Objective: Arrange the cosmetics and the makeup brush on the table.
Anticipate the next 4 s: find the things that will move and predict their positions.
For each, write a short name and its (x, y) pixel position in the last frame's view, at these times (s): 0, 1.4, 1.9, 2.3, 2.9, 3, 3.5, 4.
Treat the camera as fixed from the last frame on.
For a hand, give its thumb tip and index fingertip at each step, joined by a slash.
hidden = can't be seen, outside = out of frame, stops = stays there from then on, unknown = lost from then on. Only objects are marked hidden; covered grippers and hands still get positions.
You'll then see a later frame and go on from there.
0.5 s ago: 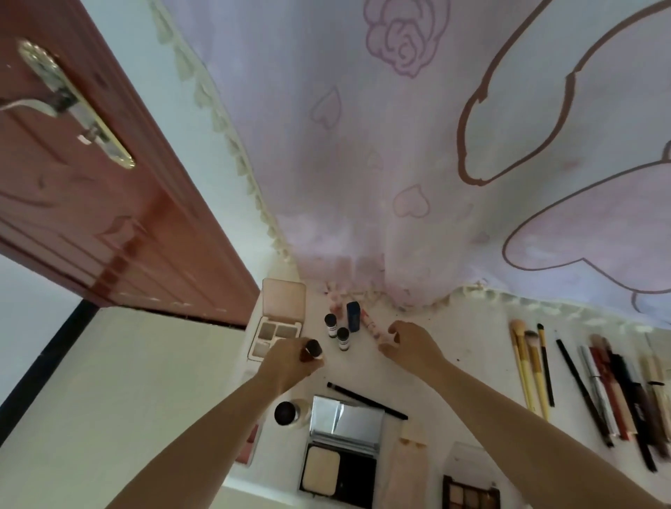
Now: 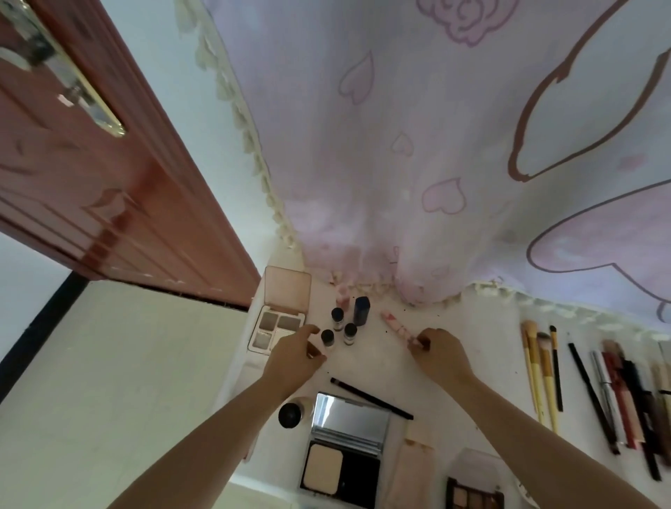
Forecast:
pink lipstick tube: (394, 324) (403, 336) (394, 337) (392, 352) (267, 357) (268, 363) (271, 362) (260, 353)
pink lipstick cap: (411, 339) (450, 327) (432, 330) (428, 361) (376, 340) (368, 338) hidden hidden
left hand: (325, 351)/(321, 328) (404, 343)/(387, 346) (400, 344)/(391, 354) (386, 345)/(396, 348) (277, 353)/(281, 353) (277, 358)/(279, 355) (279, 356)/(284, 353) (268, 349)/(271, 349)
right hand: (414, 336)/(420, 351) (457, 324)/(447, 321) (429, 327)/(421, 324) (412, 368)/(413, 361) (381, 331)/(380, 324) (381, 331)/(378, 327) (371, 330)/(368, 319) (370, 336)/(372, 326)

